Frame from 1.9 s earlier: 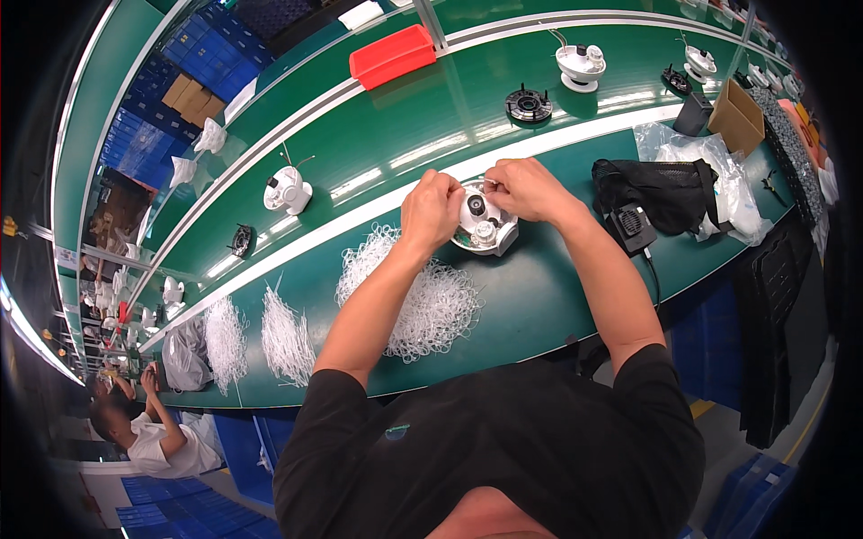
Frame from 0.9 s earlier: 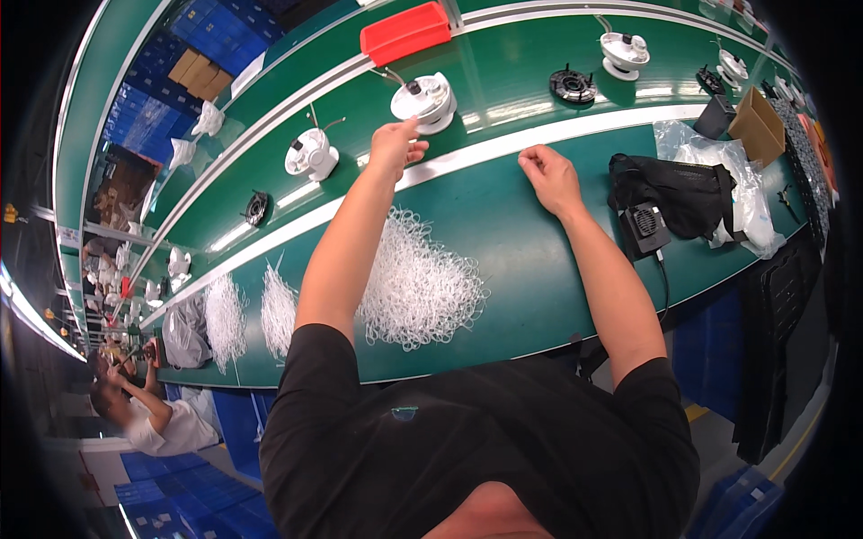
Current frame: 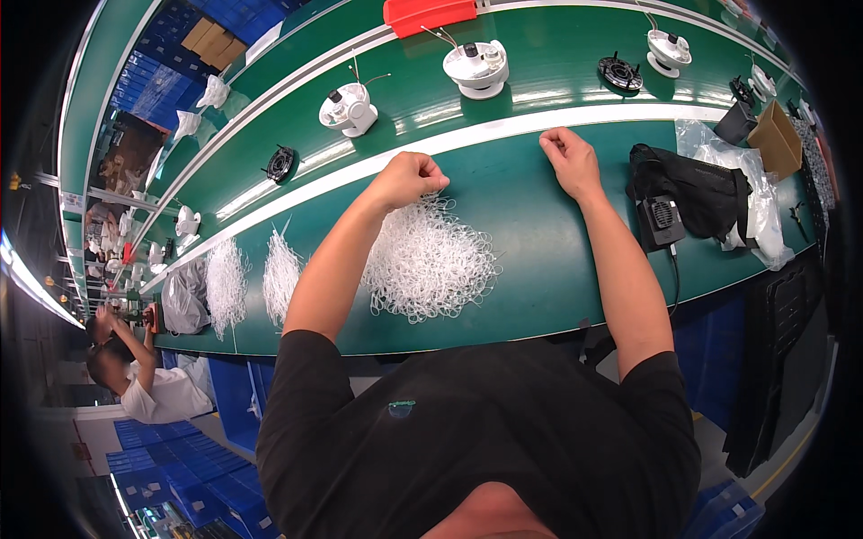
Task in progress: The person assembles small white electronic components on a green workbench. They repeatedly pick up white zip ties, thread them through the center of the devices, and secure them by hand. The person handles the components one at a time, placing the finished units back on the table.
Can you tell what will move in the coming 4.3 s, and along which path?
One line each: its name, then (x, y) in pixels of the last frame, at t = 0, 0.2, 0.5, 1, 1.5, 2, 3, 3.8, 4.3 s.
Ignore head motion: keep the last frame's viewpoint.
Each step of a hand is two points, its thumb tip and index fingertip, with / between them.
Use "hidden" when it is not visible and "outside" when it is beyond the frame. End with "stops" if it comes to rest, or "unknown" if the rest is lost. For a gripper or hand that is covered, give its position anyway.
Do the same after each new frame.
white round motor housing: (348, 109) (348, 109) (348, 109) (370, 97) (473, 116) (540, 173) stops
looped white zip tie: (440, 190) (442, 177) (407, 159) (431, 156) (455, 154) (479, 152) (514, 134) (522, 136) (515, 138)
left hand: (444, 183)/(436, 183) (441, 171)/(434, 170) (403, 147)/(403, 148) (348, 104)/(352, 115) (434, 137)/(437, 137) (477, 150)/(477, 151) (511, 139)/(508, 137) (506, 149)/(507, 143) (502, 140)/(498, 137)
right hand: (544, 141)/(546, 140) (543, 140)/(545, 140) (544, 141)/(545, 140) (541, 139)/(542, 138) (508, 124)/(510, 118) (525, 131)/(522, 130) (521, 137)/(516, 130) (536, 130)/(531, 136) (530, 152)/(532, 145)

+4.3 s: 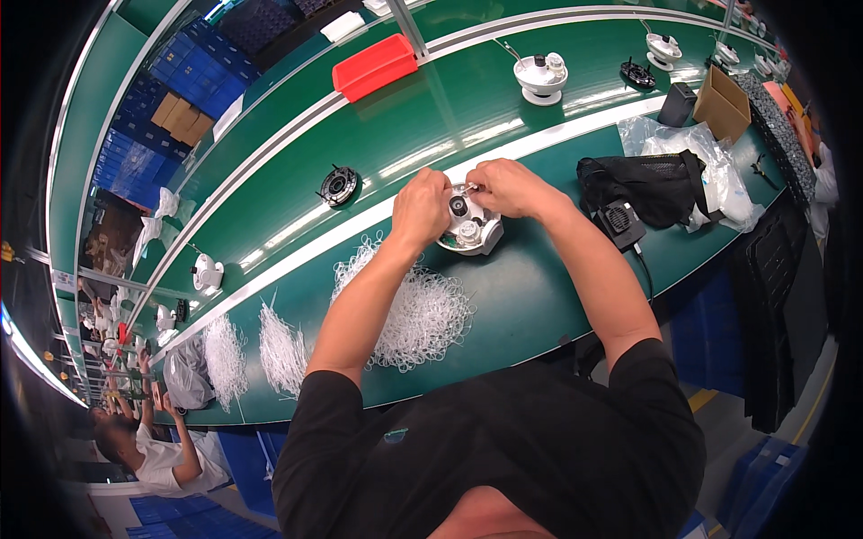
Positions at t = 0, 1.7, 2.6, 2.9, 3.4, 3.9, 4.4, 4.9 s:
white round motor housing: (471, 221) (578, 70) stops
white round motor housing: (206, 274) (206, 274) (206, 274) (206, 274) (247, 239) (270, 207) (466, 214) (488, 217)
looped white zip tie: hidden (404, 240) (389, 221) (302, 233) hidden hidden hidden (443, 198)
left hand: (448, 191)/(444, 188) (400, 245)/(396, 236) (388, 224)/(382, 220) (287, 229)/(292, 230) (235, 252)/(245, 257) (275, 223)/(277, 219) (441, 220)/(435, 212) (441, 199)/(439, 196)
right hand: (477, 196)/(478, 189) (504, 171)/(505, 172) (511, 168)/(511, 169) (514, 170)/(514, 170) (513, 173)/(514, 174) (505, 173)/(505, 156) (486, 181)/(482, 180) (483, 179)/(481, 179)

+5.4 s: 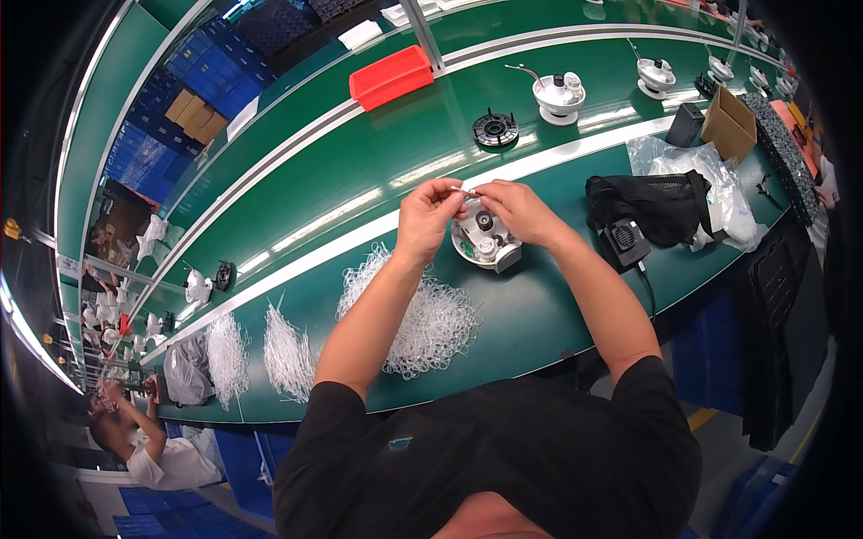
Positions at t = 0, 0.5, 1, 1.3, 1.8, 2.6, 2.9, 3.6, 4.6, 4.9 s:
white round motor housing: (487, 236) (489, 235) (487, 232) (482, 233) (478, 235) (394, 153) (384, 161) stops
looped white zip tie: (464, 193) (480, 197) (484, 191) (478, 195) (470, 202) hidden hidden hidden hidden hidden
looped white zip tie: hidden hidden hidden hidden hidden hidden hidden (416, 249) (418, 215) (380, 222)
left hand: (460, 194)/(460, 187) (479, 203)/(479, 197) (472, 212)/(472, 208) (463, 216)/(466, 212) (459, 207)/(453, 206) (385, 164)/(391, 170) (411, 226)/(403, 222) (410, 251)/(410, 246) (416, 230)/(417, 223) (377, 227)/(379, 224)
right hand: (484, 200)/(477, 194) (487, 199)/(477, 189) (490, 179)/(485, 183) (493, 195)/(491, 201) (491, 211)/(493, 206) (504, 199)/(506, 191) (505, 200)/(507, 193) (504, 198)/(506, 196) (513, 192)/(513, 191) (513, 194)/(514, 193)

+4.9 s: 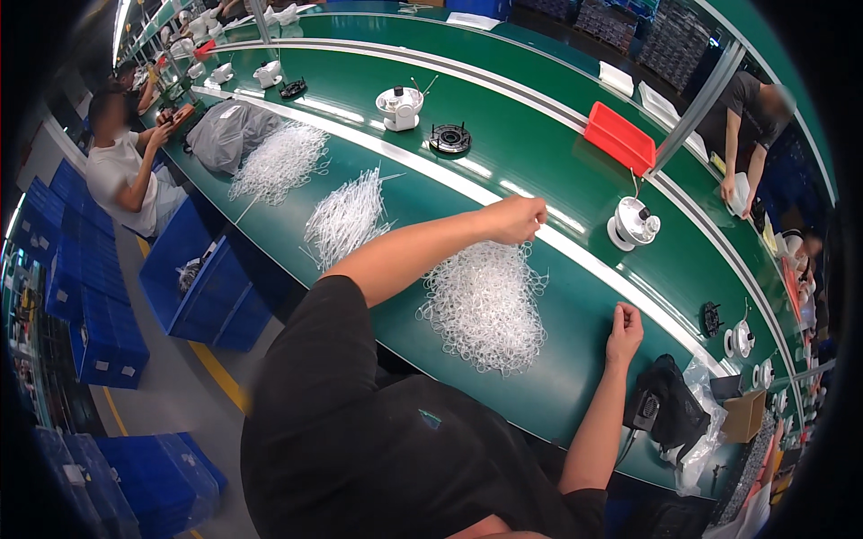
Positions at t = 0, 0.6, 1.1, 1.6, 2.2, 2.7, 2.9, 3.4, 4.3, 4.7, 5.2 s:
white round motor housing: (399, 106) (399, 106) (420, 108) (607, 249) (632, 343) (645, 340) stops
looped white zip tie: (541, 224) (434, 134) hidden hidden (578, 304) (613, 279) (617, 288) (621, 292) (619, 294) (619, 301) (611, 293)
left hand: (536, 224)/(537, 223) (426, 117)/(428, 120) (411, 116)/(413, 121) (549, 221)/(550, 225) (580, 304)/(574, 300) (616, 273)/(615, 266) (616, 282)/(617, 279) (617, 290)/(618, 286) (609, 295)/(608, 291) (597, 295)/(603, 296) (601, 290)/(600, 284)
right hand: (620, 307)/(618, 306) (617, 310)/(617, 309) (619, 307)/(620, 305) (587, 280)/(611, 251) (624, 314)/(624, 309) (619, 305)/(618, 295) (621, 305)/(618, 297) (621, 307)/(620, 298) (626, 301)/(623, 298) (630, 308)/(623, 307) (613, 315)/(615, 310)

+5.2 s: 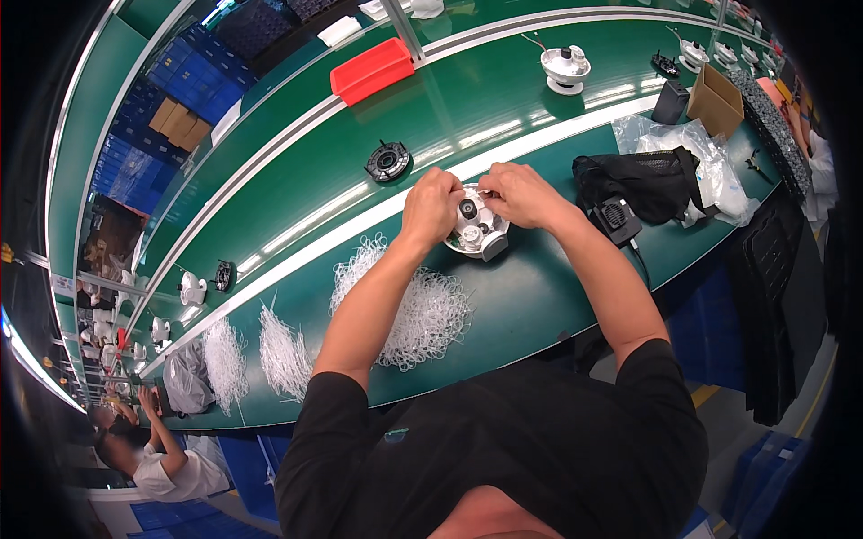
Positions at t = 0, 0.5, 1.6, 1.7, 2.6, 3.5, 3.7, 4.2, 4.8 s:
white round motor housing: (476, 224) (445, 211) (250, 267) stops
bunch of straight white zip ties: (283, 354) (283, 354) (283, 354) (283, 354) (266, 378) (259, 344) stops
left hand: (461, 194)/(455, 192) (427, 196)/(435, 200) (269, 318)/(266, 322) (284, 333)/(282, 336) (291, 334)/(276, 330) (292, 343)/(265, 337) (265, 320)/(249, 330) (292, 316)/(276, 311) (275, 331)/(262, 334)
right hand: (490, 198)/(490, 191) (506, 181)/(508, 175) (514, 185)/(515, 181) (520, 184)/(520, 182) (513, 179)/(514, 175) (513, 186)/(516, 182) stops

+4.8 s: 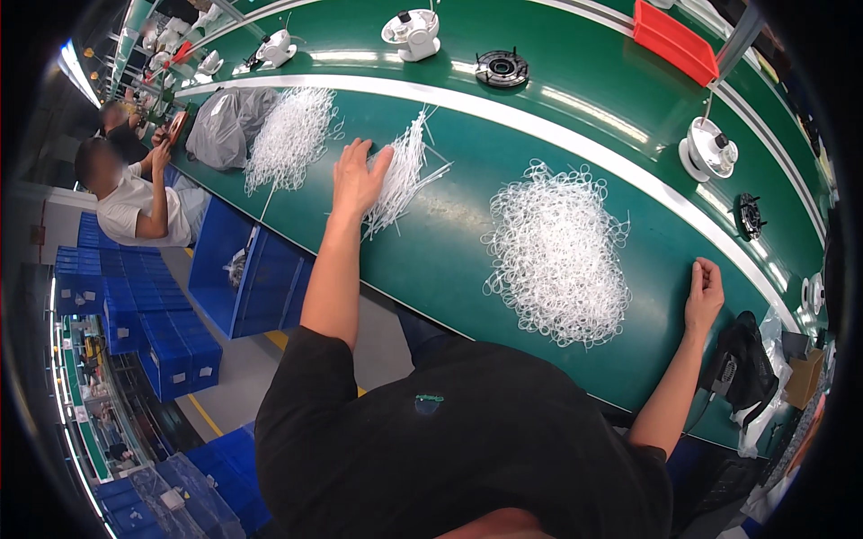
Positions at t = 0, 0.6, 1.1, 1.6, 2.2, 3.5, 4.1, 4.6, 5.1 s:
bunch of straight white zip ties: (398, 178) (406, 183) (411, 212) stops
single white zip tie: hidden hidden (444, 122) (445, 115) (531, 219) (546, 224) (552, 221) (572, 224) hidden
single white zip tie: hidden hidden hidden hidden hidden hidden hidden (459, 126) (481, 128)
left hand: (391, 154)/(367, 142) (421, 121)/(396, 121) (438, 127)/(432, 125) (443, 102)/(442, 104) (523, 213)/(528, 203) (534, 216)/(534, 209) (543, 230)/(545, 224) (457, 141)/(450, 138) (485, 124)/(479, 128)
right hand: (699, 264)/(699, 261) (698, 264)/(699, 261) (696, 264)/(697, 261) (705, 259)/(705, 253) (542, 246)/(548, 233) (556, 232)/(556, 225) (558, 229)/(565, 221) (572, 231)/(578, 226) (560, 223)/(573, 207)

